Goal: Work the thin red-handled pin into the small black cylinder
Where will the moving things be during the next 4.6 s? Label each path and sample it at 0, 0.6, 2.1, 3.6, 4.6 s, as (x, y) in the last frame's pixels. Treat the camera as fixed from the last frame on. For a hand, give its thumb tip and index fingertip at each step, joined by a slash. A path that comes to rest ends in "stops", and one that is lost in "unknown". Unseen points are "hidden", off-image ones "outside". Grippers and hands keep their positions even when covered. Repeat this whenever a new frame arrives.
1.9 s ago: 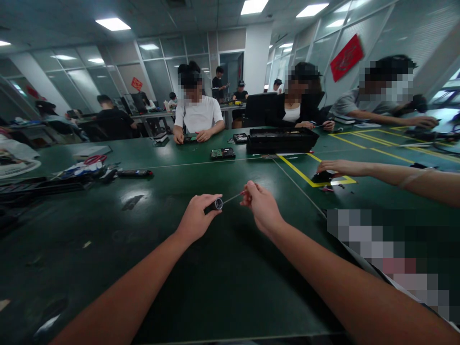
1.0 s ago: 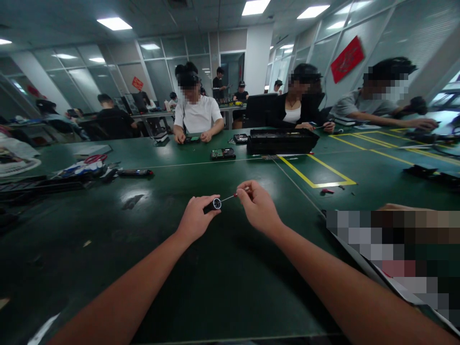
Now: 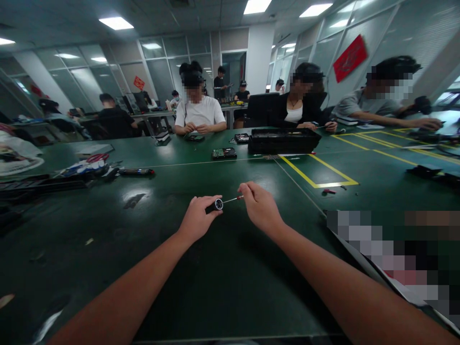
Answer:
thin red-handled pin: (236, 198) (234, 197) (239, 194) (242, 191) (245, 187)
left hand: (219, 210)/(222, 197) (218, 209)/(221, 196) (221, 209)/(226, 196) (222, 209)/(223, 194) (239, 217)/(239, 214)
right hand: (241, 185)/(237, 192) (243, 186)/(239, 186) (249, 181)/(245, 187) (254, 180)/(250, 184) (259, 178)/(254, 181)

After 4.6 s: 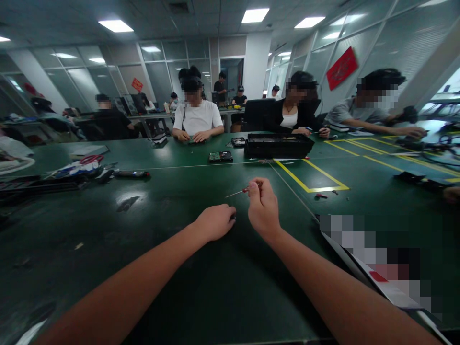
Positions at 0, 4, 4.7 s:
small black cylinder: hidden (40, 228) (215, 208)
left hand: (234, 221)/(234, 218) (50, 221)/(53, 214) (217, 212)/(226, 204)
right hand: (253, 183)/(249, 185) (241, 185)/(240, 182) (241, 186)/(243, 193)

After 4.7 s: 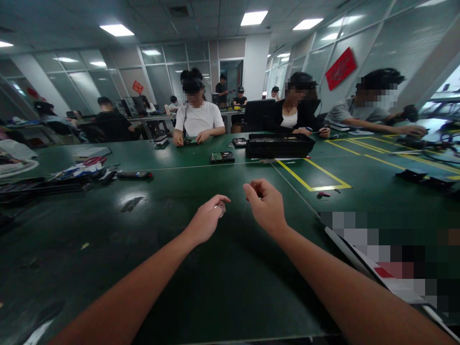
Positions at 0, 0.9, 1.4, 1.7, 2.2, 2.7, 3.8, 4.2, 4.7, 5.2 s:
thin red-handled pin: hidden (232, 199) (234, 199) (234, 201) (235, 197) (240, 195) (237, 195) (234, 197) (234, 201) (241, 196)
left hand: (222, 210)/(230, 203) (220, 213)/(222, 199) (220, 213)/(222, 199) (220, 213)/(222, 199) (220, 214)/(223, 200) (221, 211)/(224, 196) (221, 210)/(223, 196) (220, 211)/(222, 198) (219, 212)/(222, 199) (217, 208)/(221, 194)
right hand: (245, 185)/(247, 192) (238, 190)/(242, 196) (240, 191)/(237, 191) (242, 191)/(235, 191) (242, 190)/(240, 188) (250, 183)/(246, 187) (243, 182)/(243, 190) (240, 191)/(237, 192) (241, 189)/(235, 192) (255, 181)/(250, 191)

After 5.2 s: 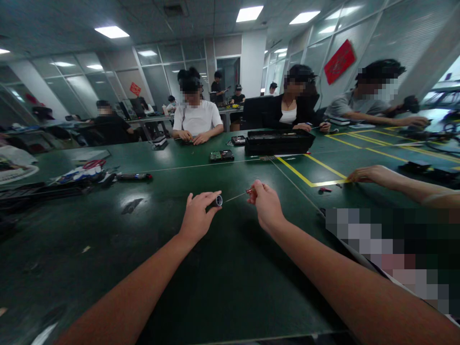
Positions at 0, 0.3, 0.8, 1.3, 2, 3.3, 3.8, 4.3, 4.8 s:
right hand: (254, 178)/(250, 189) (250, 180)/(245, 188) (248, 180)/(244, 186) (246, 182)/(242, 188) (246, 183)/(243, 188) (244, 182)/(242, 187) (251, 179)/(246, 186) (248, 180)/(243, 187) (247, 180)/(242, 189)

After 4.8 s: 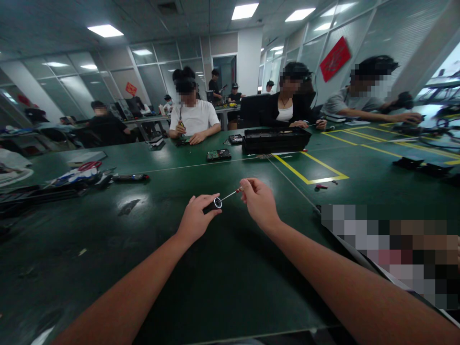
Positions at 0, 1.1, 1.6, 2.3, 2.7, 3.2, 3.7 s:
thin red-handled pin: (235, 192) (231, 197) (234, 198) (233, 195) (231, 194) (239, 192) (247, 179)
right hand: (243, 179)/(238, 188) (238, 183)/(233, 187) (241, 182)/(235, 188) (240, 186)/(239, 187) (240, 184)/(237, 186) (250, 178)/(245, 185) (257, 172)/(253, 175)

